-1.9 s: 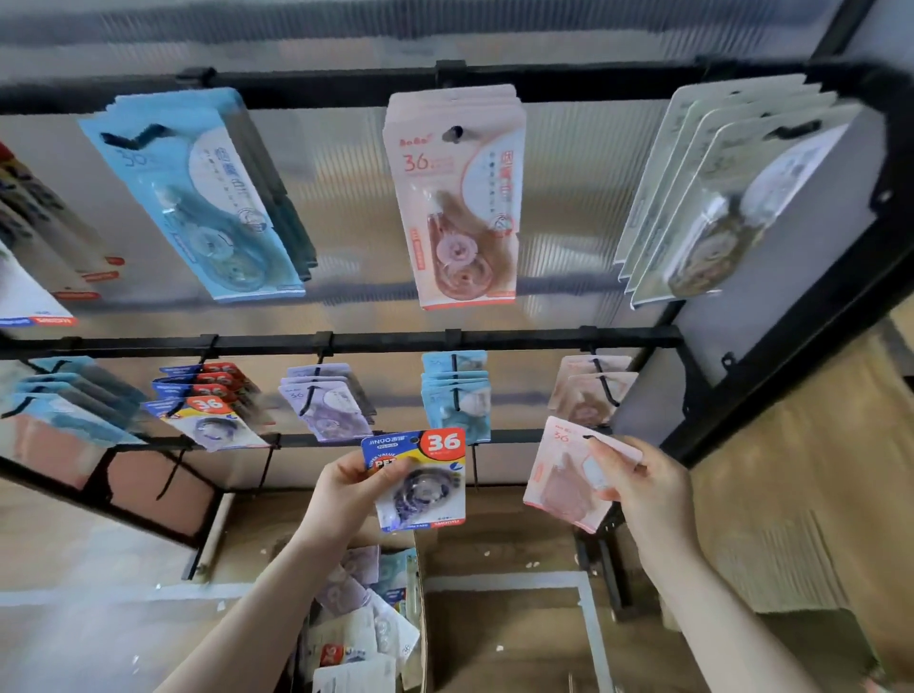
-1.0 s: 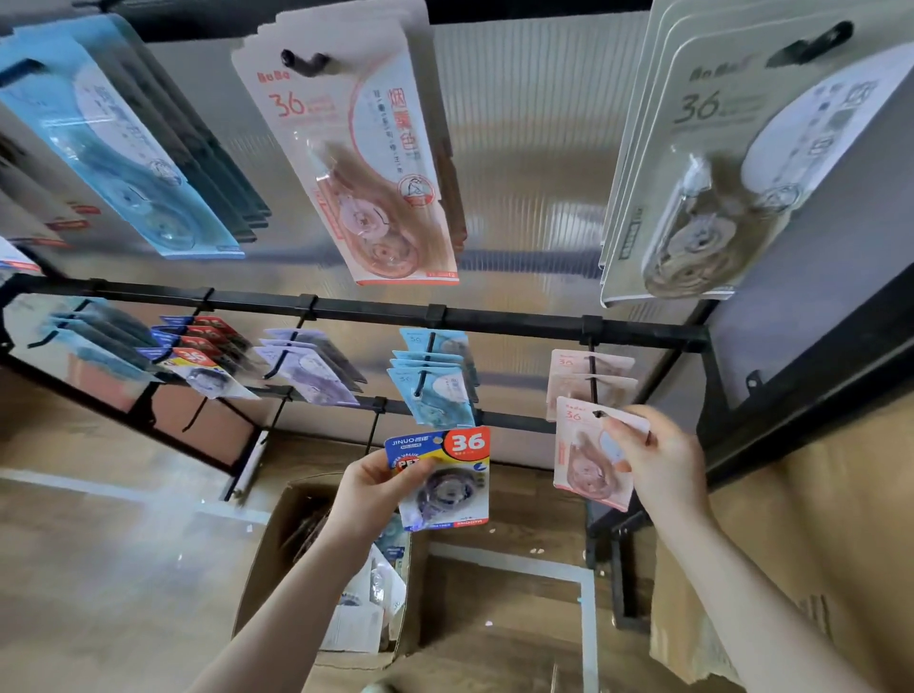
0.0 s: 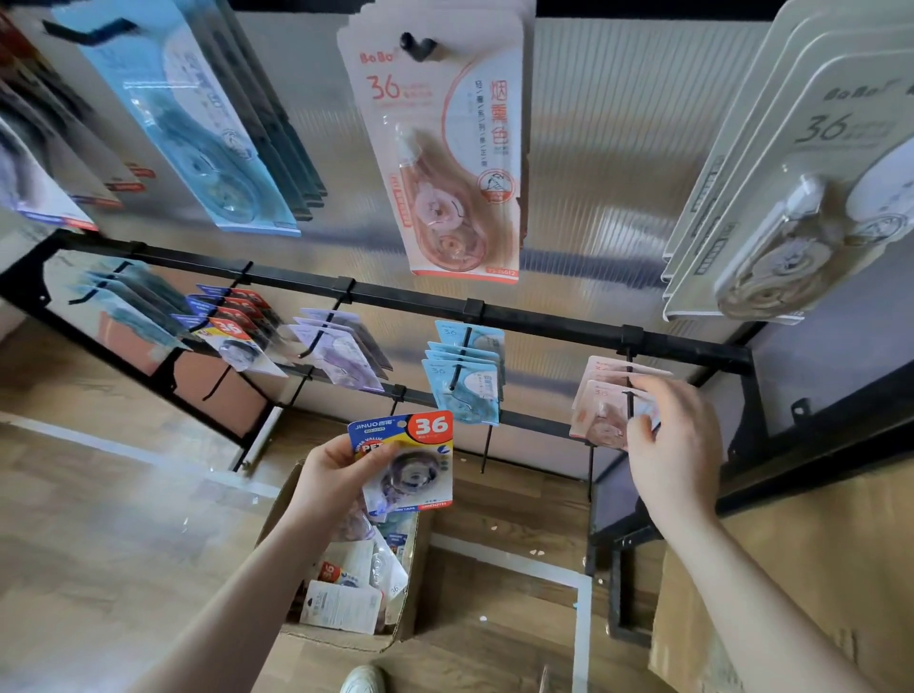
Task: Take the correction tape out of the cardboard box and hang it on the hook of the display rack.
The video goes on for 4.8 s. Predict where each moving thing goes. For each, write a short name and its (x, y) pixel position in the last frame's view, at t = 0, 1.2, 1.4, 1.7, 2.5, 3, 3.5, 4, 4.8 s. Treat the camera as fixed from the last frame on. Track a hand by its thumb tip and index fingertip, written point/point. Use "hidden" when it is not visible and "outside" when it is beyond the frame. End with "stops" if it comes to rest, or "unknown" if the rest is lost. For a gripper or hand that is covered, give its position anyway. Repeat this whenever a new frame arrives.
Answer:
blue and red correction tape pack: (407, 463) (48, 465) (62, 469) (129, 460) (212, 429) (220, 420) (235, 396) (242, 381) (242, 381)
left hand: (394, 449)/(397, 438) (15, 449)/(28, 444) (31, 452)/(46, 446) (110, 443)/(122, 439) (197, 411)/(202, 406) (205, 399)/(203, 396) (224, 377)/(220, 374) (218, 387)/(208, 372) (309, 496)/(314, 464)
right hand: (642, 416)/(637, 383) (213, 417)/(209, 384) (206, 422)/(202, 392) (229, 428)/(225, 408) (297, 452)/(290, 438) (309, 453)/(300, 436) (327, 464)/(319, 444) (335, 470)/(332, 450) (369, 501)/(376, 479)

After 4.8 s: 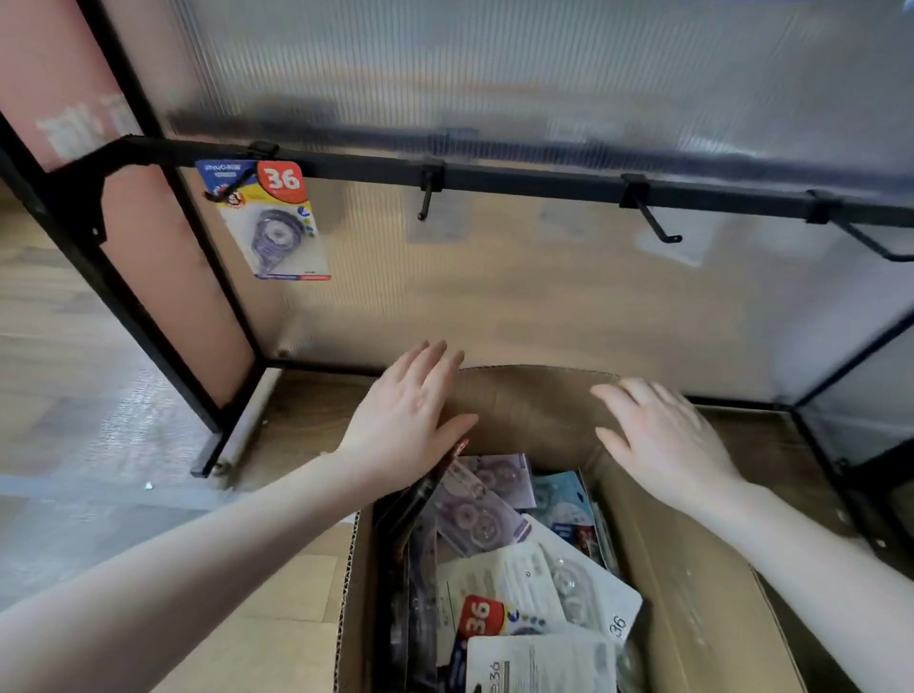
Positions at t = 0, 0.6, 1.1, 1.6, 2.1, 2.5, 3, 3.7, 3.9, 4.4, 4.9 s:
purple correction tape pack: (474, 514) (474, 514) (496, 511) (499, 513) (515, 520) (529, 518) (557, 505) (516, 445) (500, 435) (484, 438) (483, 444)
pink correction tape pack with white back: (543, 666) (543, 666) (543, 666) (543, 666) (543, 666) (543, 666) (543, 666) (543, 666) (543, 666) (543, 666) outside
left hand: (476, 415)/(450, 368) (483, 512)/(475, 475) (499, 509)/(447, 456) (529, 558)/(468, 504) (531, 539)/(502, 483) (538, 539)/(500, 457) (559, 517)/(508, 430) (522, 450)/(510, 428) (500, 443)/(493, 421) (484, 451)/(470, 423) (482, 455)/(471, 425)
right hand: (593, 418)/(587, 378) (600, 451)/(590, 419) (592, 450)/(580, 414) (589, 448)/(573, 413) (592, 448)/(577, 413) (594, 446)/(577, 410) (602, 447)/(583, 410) (578, 479)/(560, 454) (582, 528)/(563, 494) (517, 607)/(495, 587) (511, 663)/(523, 655)

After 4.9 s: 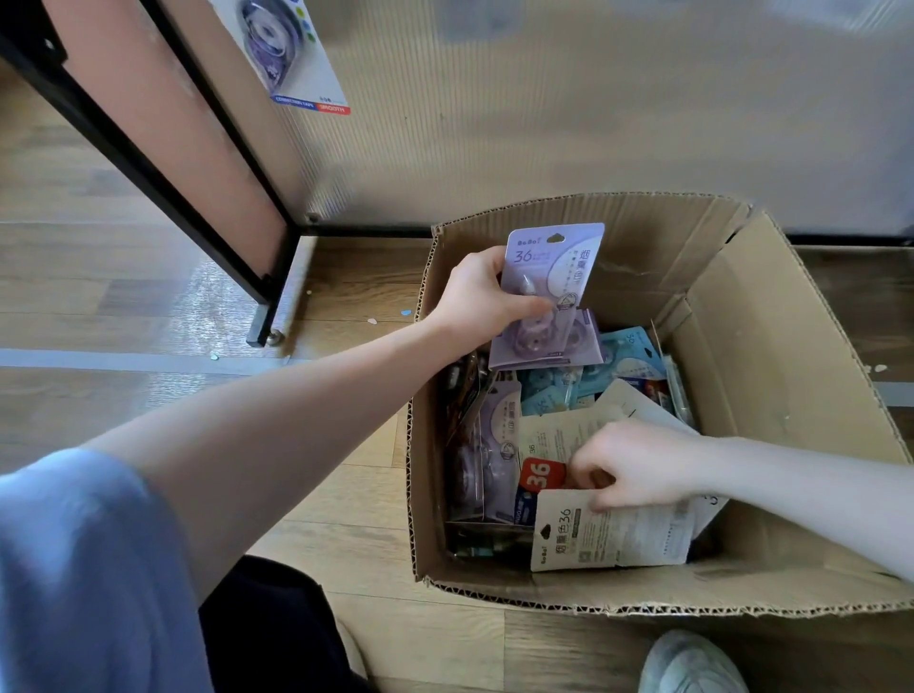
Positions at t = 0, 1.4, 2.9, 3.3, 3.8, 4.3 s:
purple correction tape pack: (547, 291) (537, 285) (586, 106) hidden hidden hidden
pink correction tape pack with white back: (613, 530) (616, 469) (707, 259) outside hidden hidden
left hand: (546, 304)/(531, 271) (538, 296)/(528, 265) (596, 121)/(598, 50) unknown
right hand: (579, 503)/(591, 496) (580, 478)/(571, 431) (772, 176)/(807, 151) unknown

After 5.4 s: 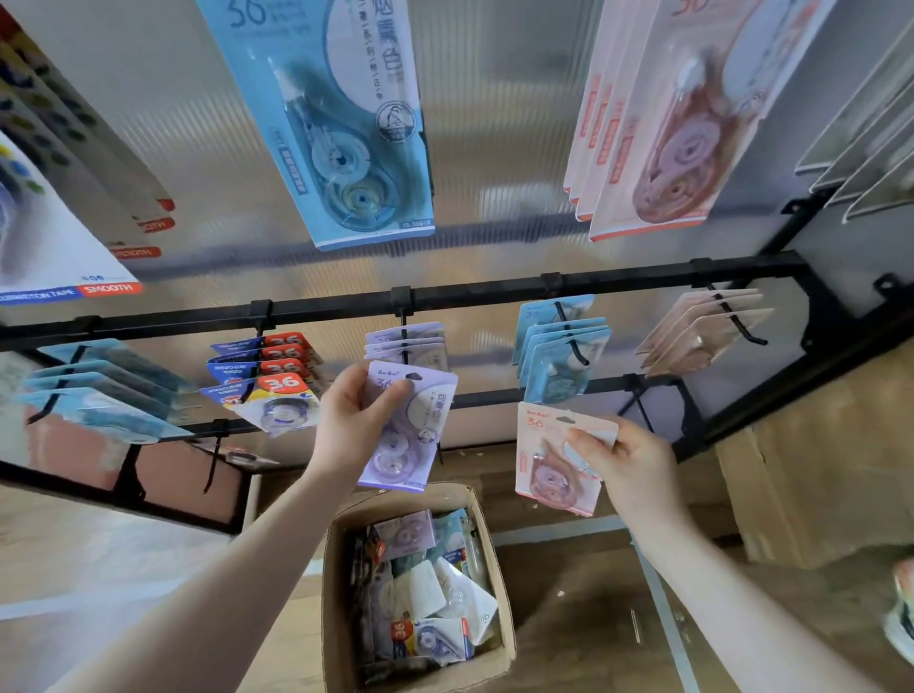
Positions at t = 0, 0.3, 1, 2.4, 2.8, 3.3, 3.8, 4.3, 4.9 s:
purple correction tape pack: (406, 426) (416, 422) (408, 423) (417, 387) stops
pink correction tape pack with white back: (563, 459) (567, 457) (567, 454) (583, 454) (614, 430) (726, 420) (727, 396) (699, 384) (709, 394)
left hand: (404, 380)/(397, 385) (407, 388)/(405, 381) (398, 381)/(399, 389) (399, 392)/(388, 371) (424, 429)/(414, 390) (544, 432)/(525, 401) (587, 443)/(572, 398) (583, 433)/(566, 395) (586, 410)/(569, 367)
right hand: (569, 434)/(571, 430) (575, 431)/(581, 426) (573, 429)/(579, 422) (582, 428)/(584, 421) (630, 398)/(627, 390) (788, 381)/(791, 373) (791, 350)/(792, 344) (753, 347)/(750, 335) (761, 351)/(747, 333)

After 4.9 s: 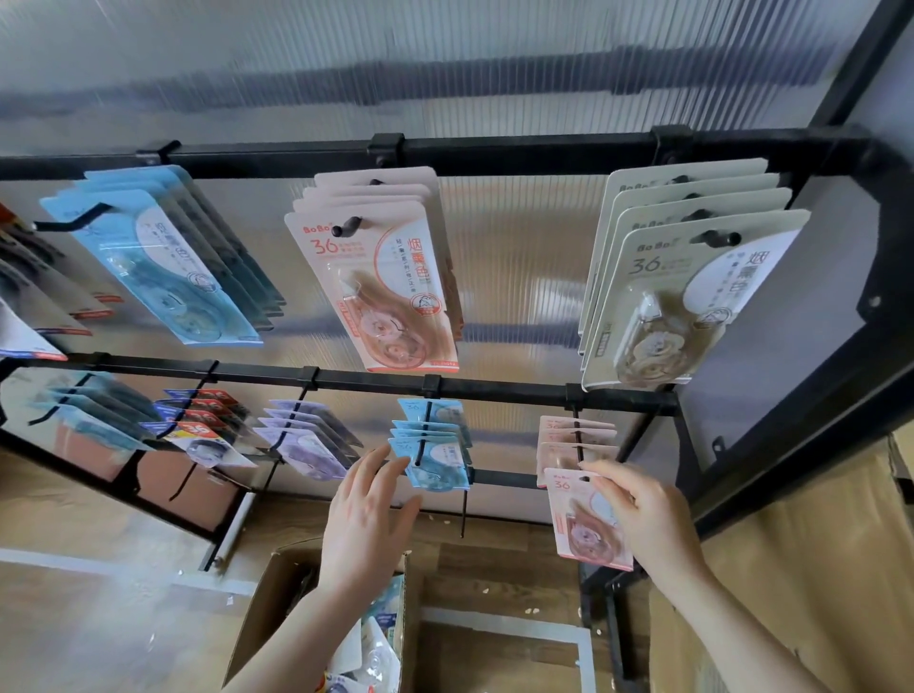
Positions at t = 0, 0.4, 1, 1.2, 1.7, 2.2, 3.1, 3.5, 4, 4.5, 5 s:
pink correction tape pack with white back: (590, 517) (585, 486) (582, 471) (582, 471) (582, 471) (582, 471) hidden hidden hidden hidden hidden
left hand: (413, 506)/(406, 464) (410, 504)/(401, 463) (375, 517)/(358, 476) (342, 518)/(319, 485) (155, 565)/(157, 530) (86, 592)/(109, 569) (330, 635)/(334, 596) (346, 660)/(346, 625) (352, 664)/(352, 615) (351, 666)/(353, 618) outside/(326, 676)
right hand: (592, 488)/(584, 467) (591, 480)/(581, 457) (572, 479)/(578, 449) (523, 500)/(529, 461) (334, 536)/(349, 489) (207, 548)/(263, 535) (365, 591)/(366, 565) stops

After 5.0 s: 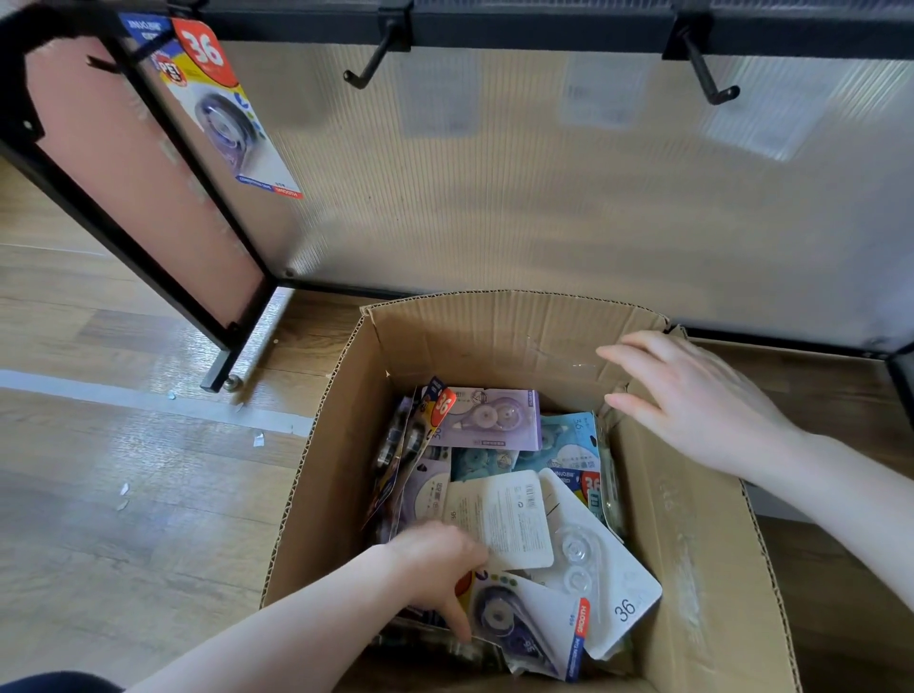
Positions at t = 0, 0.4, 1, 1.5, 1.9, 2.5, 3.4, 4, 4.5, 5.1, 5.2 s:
blue and red correction tape pack: (500, 614) (502, 602) (451, 525) (442, 527) (432, 519) (414, 507) (425, 452) (372, 329) (244, 216) (88, 144) (79, 145)
purple correction tape pack: (487, 419) (487, 419) (487, 419) (487, 419) (493, 421) (505, 422) (525, 403) (516, 288) (435, 222) (386, 187) (376, 201)
left hand: (474, 629)/(469, 567) (483, 573)/(473, 564) (463, 450)/(441, 440) (435, 473)/(431, 451) (434, 450)/(436, 429) (415, 479)/(439, 425) (422, 430)/(425, 427) (394, 295)/(357, 285) (202, 143)/(206, 122) (13, 17)/(62, 44) (9, 13)/(56, 40)
right hand: (601, 392)/(593, 341) (603, 392)/(590, 343) (550, 385)/(542, 345) (530, 409)/(539, 394) (501, 412)/(523, 411) (508, 432)/(532, 399) (512, 406)/(529, 398) (496, 301)/(508, 266) (407, 224)/(421, 189) (337, 182)/(338, 135) (325, 194)/(324, 151)

